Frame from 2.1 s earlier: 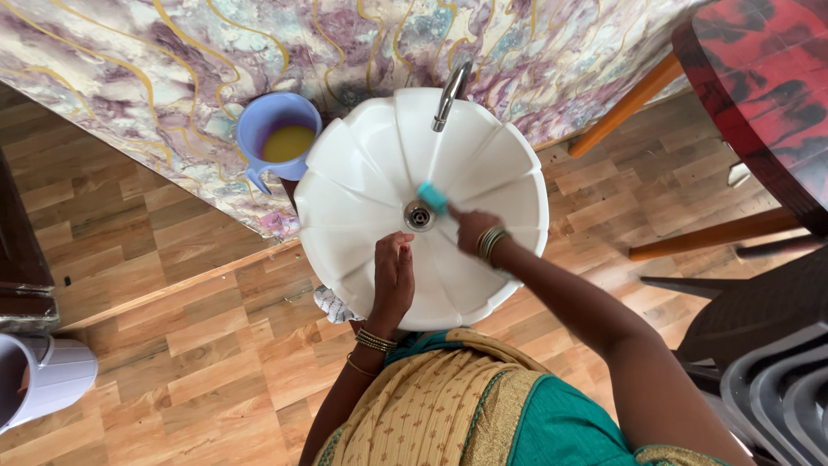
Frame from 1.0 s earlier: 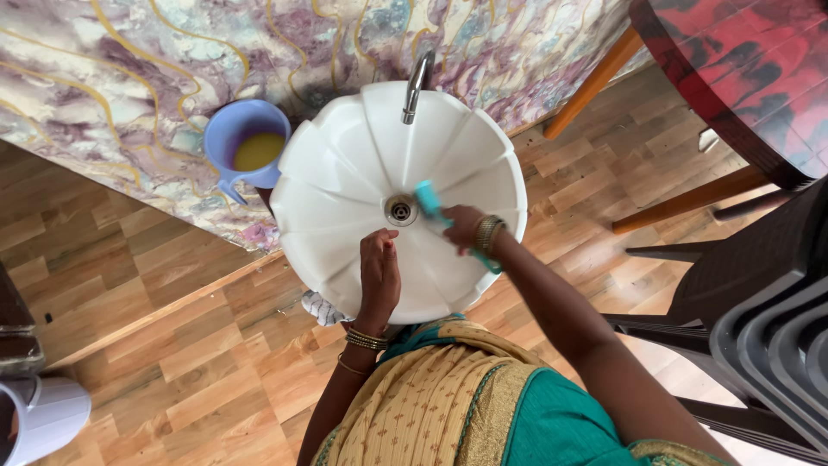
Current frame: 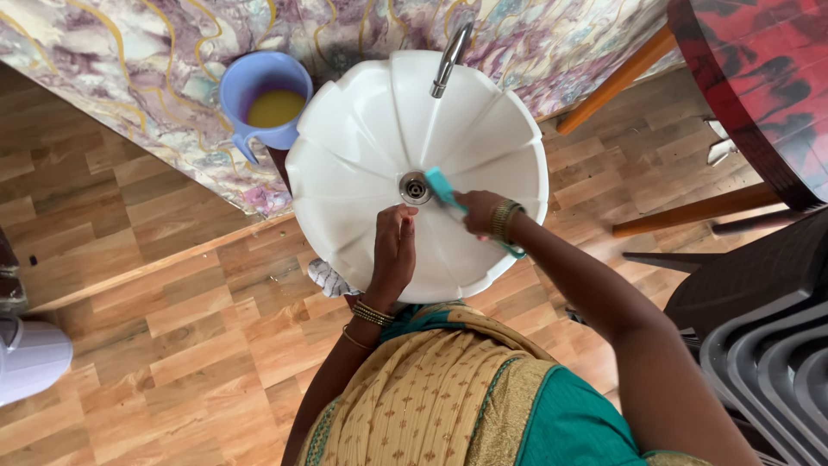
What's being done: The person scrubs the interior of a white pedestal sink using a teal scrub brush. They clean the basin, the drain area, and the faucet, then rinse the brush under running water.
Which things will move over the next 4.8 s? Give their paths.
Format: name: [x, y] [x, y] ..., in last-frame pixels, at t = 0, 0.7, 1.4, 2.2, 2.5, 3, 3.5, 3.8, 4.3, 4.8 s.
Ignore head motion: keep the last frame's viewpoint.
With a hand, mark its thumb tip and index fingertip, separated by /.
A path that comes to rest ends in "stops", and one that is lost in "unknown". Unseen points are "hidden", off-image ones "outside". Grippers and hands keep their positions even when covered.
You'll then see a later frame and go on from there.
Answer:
teal scrub brush: [448, 195] [434, 210] [428, 261] [413, 194] [382, 204] [386, 191] [377, 157] [411, 169] [419, 167] [429, 146]
left hand: [408, 219]/[414, 212] [404, 219]/[410, 211] [388, 220]/[390, 200] [387, 222]/[391, 201] [388, 225]/[386, 198] [369, 239]/[341, 203] [372, 238]/[353, 202] [380, 231]/[367, 203] [385, 226]/[378, 201] [386, 225]/[380, 201]
right hand: [470, 223]/[456, 192] [458, 237]/[445, 210] [456, 273]/[434, 250] [434, 231]/[419, 196] [411, 236]/[393, 206] [413, 224]/[395, 191] [408, 189]/[387, 153] [428, 204]/[413, 168] [443, 201]/[427, 166] [452, 181]/[442, 143]

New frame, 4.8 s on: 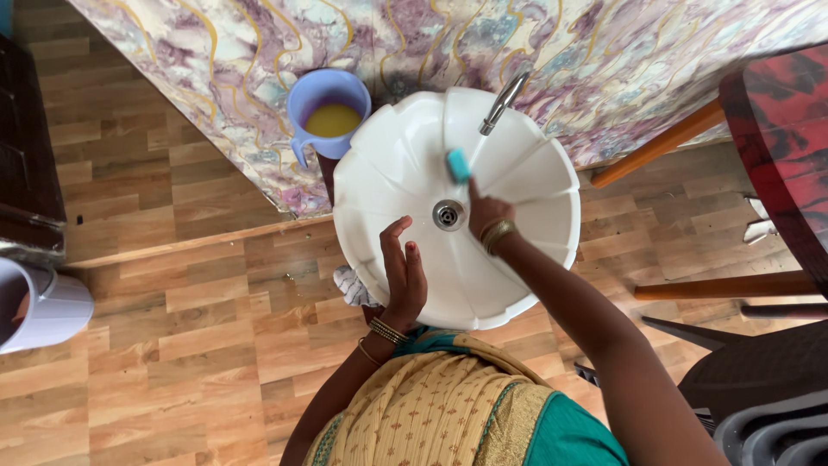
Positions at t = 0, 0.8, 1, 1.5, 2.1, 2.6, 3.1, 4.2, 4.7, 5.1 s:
teal scrub brush: [462, 173] [460, 202] [488, 163] [500, 154] [522, 159] [528, 174] [531, 207] [508, 240] [466, 230] [465, 235]
left hand: [411, 242]/[409, 219] [408, 240]/[408, 221] [409, 240]/[410, 222] [410, 240]/[414, 224] [411, 239]/[414, 224] [411, 238]/[414, 223] [406, 237]/[415, 226] [407, 235]/[418, 230] stops
right hand: [478, 210]/[475, 172] [484, 230]/[473, 195] [503, 202]/[498, 162] [519, 194]/[511, 157] [534, 200]/[534, 161] [539, 217]/[540, 178] [532, 240]/[538, 206] [517, 265]/[512, 241] [480, 255]/[474, 233] [485, 269]/[479, 239]

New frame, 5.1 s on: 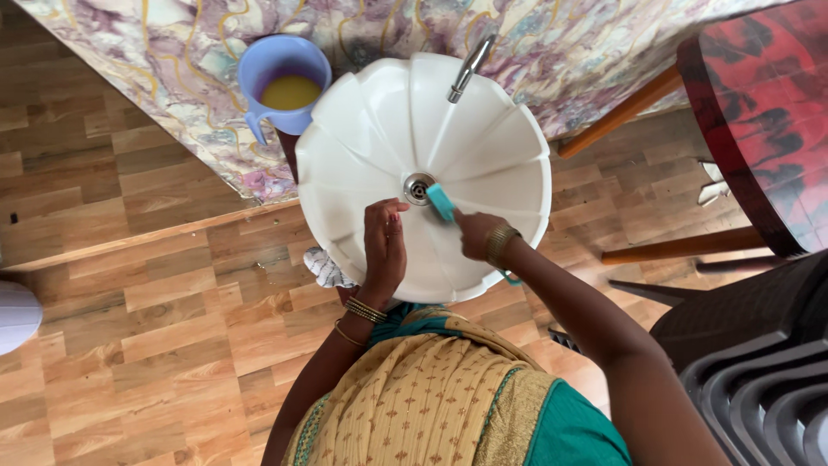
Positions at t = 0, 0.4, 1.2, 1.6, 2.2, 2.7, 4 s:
teal scrub brush: [446, 210] [458, 256] [415, 204] [411, 203] [408, 197] [417, 182] [421, 163]
white and grey patterned cloth: [323, 268] [323, 268] [323, 268] [323, 268] [323, 268] hidden [382, 272]
left hand: [394, 214]/[405, 209] [393, 212]/[403, 209] [391, 214]/[403, 208] [395, 214]/[406, 210] [406, 217]/[403, 204] [348, 211]/[352, 200] [370, 274]/[358, 260]
right hand: [469, 242]/[461, 212] [477, 274]/[460, 248] [447, 239]/[424, 207] [436, 240]/[417, 208] [429, 227]/[415, 197] [433, 212]/[420, 179] [435, 220]/[425, 184]

